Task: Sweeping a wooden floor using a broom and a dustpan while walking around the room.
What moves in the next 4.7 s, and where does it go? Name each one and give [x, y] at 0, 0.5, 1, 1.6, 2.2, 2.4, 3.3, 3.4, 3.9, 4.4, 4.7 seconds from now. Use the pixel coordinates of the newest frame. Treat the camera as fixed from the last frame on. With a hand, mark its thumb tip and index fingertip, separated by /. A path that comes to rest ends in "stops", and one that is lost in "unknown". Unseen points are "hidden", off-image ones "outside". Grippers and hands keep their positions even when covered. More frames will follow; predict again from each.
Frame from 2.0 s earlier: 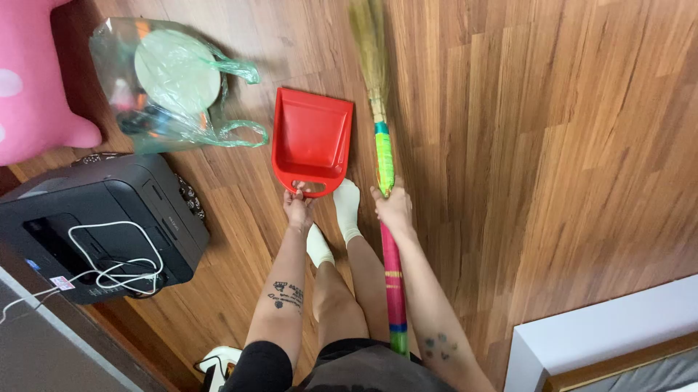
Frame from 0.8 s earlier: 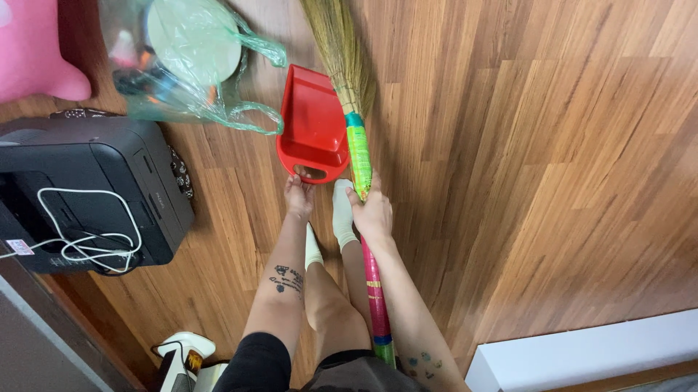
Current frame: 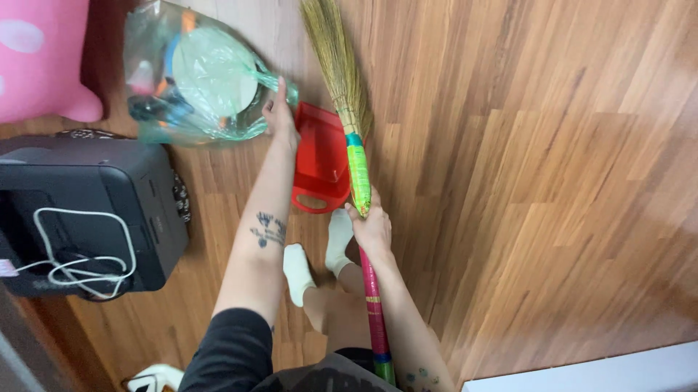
grass broom with green and pink handle: [361, 194] [355, 200] [351, 226] [269, 253] [206, 263] [217, 259] [174, 268] [141, 278] [197, 205] [431, 171] [417, 171]
green plastic bag with items inside: [200, 76] [191, 79] [199, 139] outside outside outside [71, 268] stops
left hand: [284, 78]/[273, 100] [249, 105]/[250, 113] [170, 178]/[172, 186] outside outside outside [22, 352]/outside [9, 358]/outside [217, 307]/[196, 294] [321, 265]/[313, 259] [325, 238]/[314, 234]
right hand: [347, 205]/[369, 185] [343, 210]/[364, 186] [329, 237]/[353, 205] [251, 260]/[269, 245] [184, 270]/[200, 258] [189, 264]/[209, 246] [171, 303]/[187, 281] [146, 309]/[163, 292] [251, 268]/[252, 240] [430, 252]/[440, 214] [444, 303]/[435, 252]

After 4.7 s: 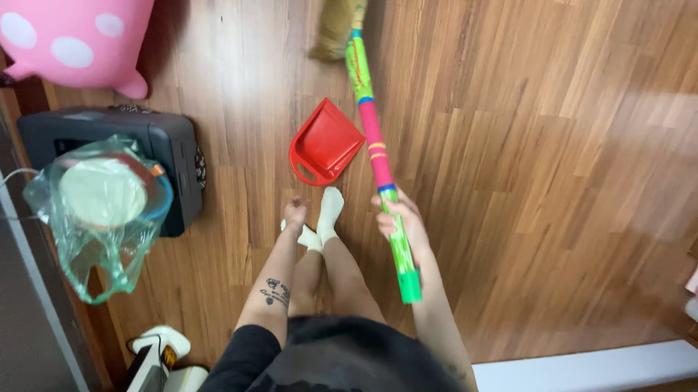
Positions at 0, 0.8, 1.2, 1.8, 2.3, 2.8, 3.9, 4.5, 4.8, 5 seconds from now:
grass broom with green and pink handle: [369, 114] [289, 126] [236, 130] [395, 158] [323, 222] [424, 174] [360, 312] [402, 226] [485, 107] [519, 76]
red plastic dustpan: [326, 143] [324, 148] [285, 163] [262, 189] [226, 178] [273, 127] [332, 69] [369, 40] [384, 30] [398, 20]
left hand: [311, 195]/[302, 194] [303, 171]/[302, 169] [264, 191]/[266, 189] [237, 229]/[240, 220] [209, 228]/[213, 220] [239, 175]/[244, 168] [280, 52]/[289, 50] [321, 39]/[328, 43] [333, 33]/[338, 38] [349, 23]/[353, 28]
right hand: [385, 205]/[384, 178] [320, 191]/[315, 170] [273, 176]/[272, 163] [386, 202]/[399, 187] [342, 270]/[343, 243] [407, 215]/[421, 202] [350, 310]/[346, 304] [387, 218]/[386, 220] [458, 125]/[451, 127] [485, 108]/[474, 107]

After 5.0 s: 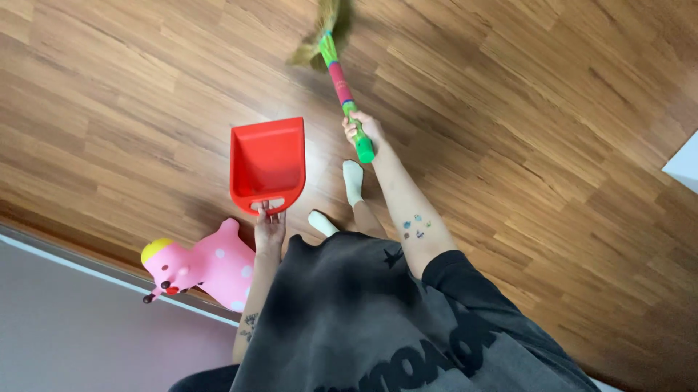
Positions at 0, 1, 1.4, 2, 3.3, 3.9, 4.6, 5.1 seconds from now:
grass broom with green and pink handle: [336, 73] [373, 131] [289, 47] [425, 150] [512, 37] outside outside outside
red plastic dustpan: [267, 164] [225, 96] [171, 61] [257, 15] outside outside outside outside
left hand: [258, 205]/[261, 203] [207, 135]/[211, 131] [148, 100]/[152, 95] [220, 47]/[227, 44] [285, 23]/[286, 15] [298, 3]/outside outside outside
right hand: [347, 112]/[345, 115] [347, 157]/[349, 153] [286, 90]/[285, 94] [395, 173]/[399, 175] [481, 91]/[486, 85] [433, 29]/[449, 34] outside outside

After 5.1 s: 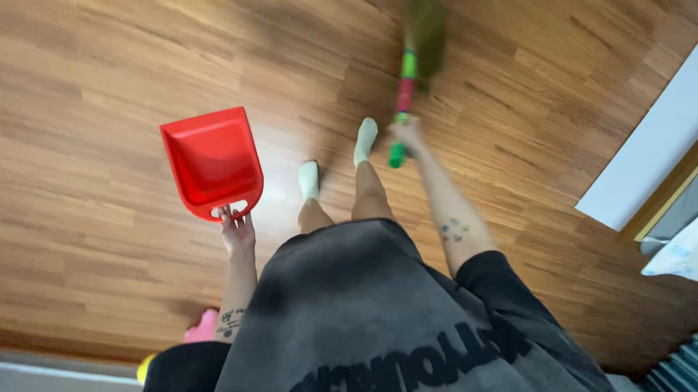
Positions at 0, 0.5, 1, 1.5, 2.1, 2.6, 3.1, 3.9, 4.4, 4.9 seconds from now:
grass broom with green and pink handle: [407, 83] [280, 86] outside [280, 24] outside outside outside outside outside outside
red plastic dustpan: [214, 162] [204, 126] [215, 106] [189, 105] outside outside outside outside outside outside
left hand: [220, 211]/[217, 204] [234, 184]/[228, 176] [243, 162]/[237, 155] [219, 154]/[214, 150] [209, 43]/[203, 35] [182, 15]/[177, 12] outside outside outside outside
right hand: [385, 126]/[395, 120] [322, 127]/[318, 124] [421, 29]/[433, 16] [311, 95]/[310, 87] outside outside outside outside outside outside

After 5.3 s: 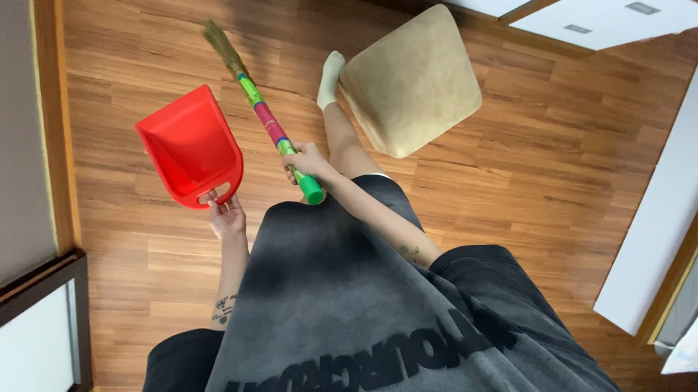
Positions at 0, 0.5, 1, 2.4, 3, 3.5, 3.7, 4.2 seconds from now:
grass broom with green and pink handle: [263, 111] [297, 110] [393, 92] [313, 205] [380, 71] [306, 136] [297, 196] [257, 81]
red plastic dustpan: [192, 147] [227, 135] [262, 129] [287, 247] [266, 224] [263, 219] [245, 211] [225, 193]
left hand: [206, 197]/[205, 191] [232, 184]/[231, 179] [259, 173]/[258, 168] [319, 277]/[315, 271] [297, 257]/[292, 251] [298, 243]/[293, 239] [285, 235]/[280, 230] [267, 218]/[260, 213]
right hand: [281, 163]/[287, 143] [310, 163]/[317, 142] [385, 147]/[394, 132] [352, 220]/[342, 203] [401, 108]/[401, 101] [344, 180]/[348, 173] [318, 213]/[319, 207] [310, 104]/[309, 96]

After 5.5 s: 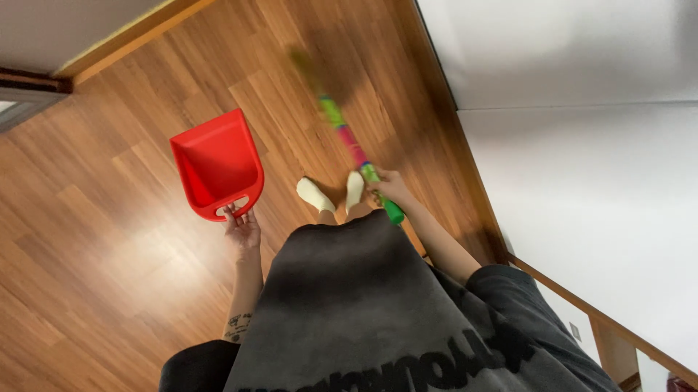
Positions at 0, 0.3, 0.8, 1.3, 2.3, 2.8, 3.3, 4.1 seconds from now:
grass broom with green and pink handle: [344, 132] [421, 114] [273, 133] [305, 50] [186, 115] outside [243, 23] [137, 86]
red plastic dustpan: [218, 164] [237, 154] [209, 168] [193, 126] [147, 160] [138, 129] [167, 174] [212, 225]
left hand: [223, 210]/[224, 204] [238, 200]/[239, 193] [226, 209]/[226, 203] [218, 171]/[218, 165] [173, 198]/[174, 192] [161, 167]/[161, 162] [201, 199]/[199, 196] [250, 225]/[248, 225]
right hand: [368, 185]/[373, 172] [400, 151]/[407, 145] [304, 180]/[299, 172] [354, 94]/[356, 83] [237, 138]/[239, 123] [332, 38]/[335, 36] [266, 72]/[276, 74] [189, 85]/[184, 81]

